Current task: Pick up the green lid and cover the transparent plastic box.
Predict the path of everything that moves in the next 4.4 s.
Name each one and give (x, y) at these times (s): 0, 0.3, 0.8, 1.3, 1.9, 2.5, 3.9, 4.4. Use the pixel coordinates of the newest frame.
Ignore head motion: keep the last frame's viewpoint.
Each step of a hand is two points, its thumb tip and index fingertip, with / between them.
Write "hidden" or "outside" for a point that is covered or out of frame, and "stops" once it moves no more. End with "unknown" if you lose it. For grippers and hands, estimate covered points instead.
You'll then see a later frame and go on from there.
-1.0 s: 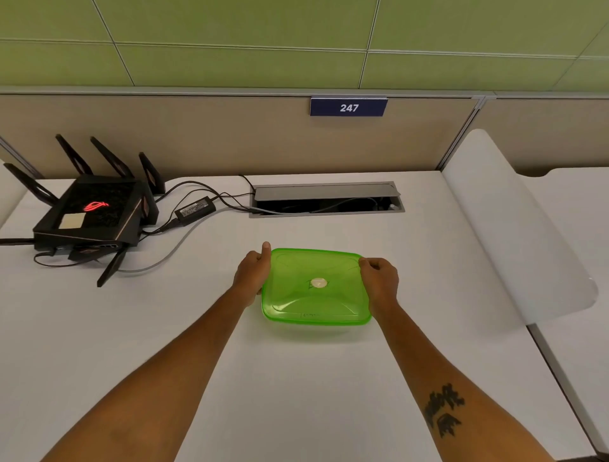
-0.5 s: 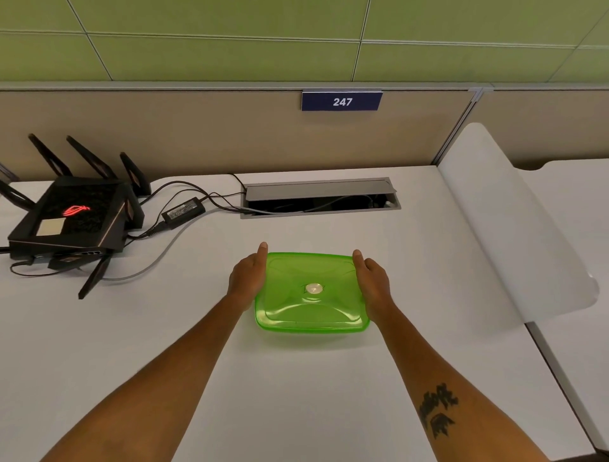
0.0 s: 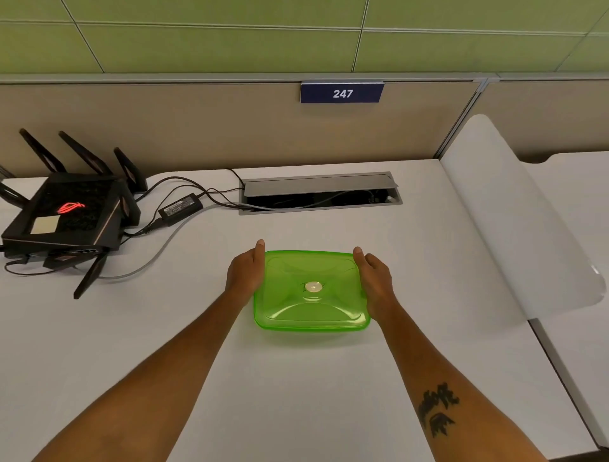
green plastic lid: (312, 290) (312, 289) (311, 294) (311, 294) (311, 294) (312, 289) (305, 283) (273, 238)
transparent plastic box: (312, 307) (312, 307) (312, 307) (312, 307) (312, 307) (312, 307) (307, 298) (276, 258)
left hand: (260, 241)/(261, 270) (259, 240)/(262, 267) (262, 305)/(250, 344) (264, 306)/(258, 348) (252, 260)/(251, 287) (268, 238)/(264, 268) (254, 298)/(260, 285) (227, 253)/(233, 247)
right hand: (356, 249)/(362, 271) (356, 249)/(365, 272) (362, 297)/(377, 333) (357, 301)/(379, 335) (360, 265)/(364, 290) (354, 246)/(372, 273) (354, 295)/(356, 291) (321, 247)/(323, 245)

